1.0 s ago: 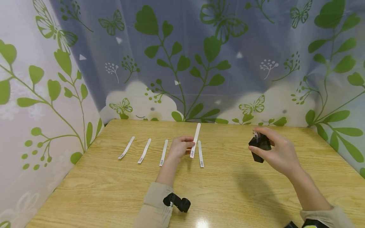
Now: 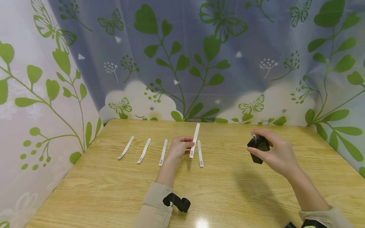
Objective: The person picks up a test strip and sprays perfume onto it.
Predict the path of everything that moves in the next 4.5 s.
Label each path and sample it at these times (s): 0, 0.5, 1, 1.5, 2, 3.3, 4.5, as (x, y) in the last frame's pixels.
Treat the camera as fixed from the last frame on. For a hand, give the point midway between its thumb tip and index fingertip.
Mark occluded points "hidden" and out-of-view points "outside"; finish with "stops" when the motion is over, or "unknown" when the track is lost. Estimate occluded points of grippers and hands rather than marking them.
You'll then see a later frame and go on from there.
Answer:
white paper test strip: (194, 141) (194, 141) (191, 140) (184, 142) (183, 146) (183, 150) (181, 153)
left hand: (194, 140) (194, 140) (191, 140) (184, 142) (182, 145) (181, 150) (184, 143)

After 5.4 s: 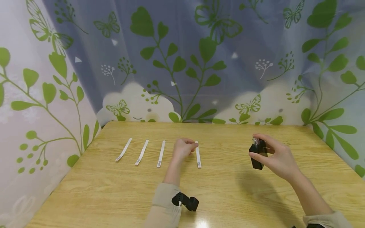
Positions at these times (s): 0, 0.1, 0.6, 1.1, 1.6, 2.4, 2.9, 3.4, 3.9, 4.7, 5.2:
white paper test strip: (198, 155) (198, 155) (198, 155) (198, 155) (198, 154) (201, 154) (204, 156) (201, 153) (202, 148) (201, 136) (196, 132)
left hand: (196, 142) (197, 143) (197, 147) (198, 150) (198, 154) (198, 155) (198, 154) (197, 151) (200, 147) (199, 136) (196, 133)

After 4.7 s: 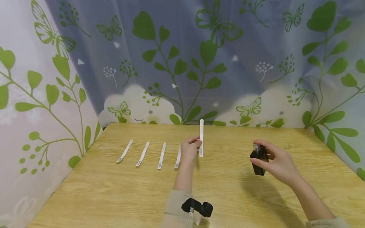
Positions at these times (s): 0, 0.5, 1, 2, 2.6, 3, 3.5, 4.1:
white paper test strip: (201, 138) (197, 134) (203, 140) (206, 145) (205, 146) (205, 146) (203, 146) (201, 146)
black perfume spray bottle: (259, 160) (257, 156) (250, 146) (254, 144) (252, 145) (253, 146) (258, 148) (259, 149)
left hand: (200, 138) (197, 135) (202, 140) (204, 145) (204, 145) (204, 145) (202, 145) (200, 145)
right hand: (249, 148) (246, 145) (241, 137) (242, 135) (241, 137) (242, 137) (246, 138) (248, 138)

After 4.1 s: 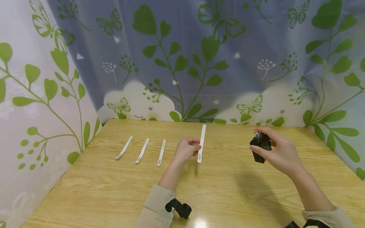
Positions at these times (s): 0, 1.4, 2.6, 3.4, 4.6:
white paper test strip: (201, 144) (200, 143) (199, 145) (199, 150) (199, 156)
black perfume spray bottle: (260, 148) (261, 147) (263, 148) (263, 152) (262, 158)
left hand: (200, 143) (199, 142) (198, 145) (198, 149) (197, 154)
right hand: (249, 136) (250, 137) (256, 136) (259, 142) (257, 148)

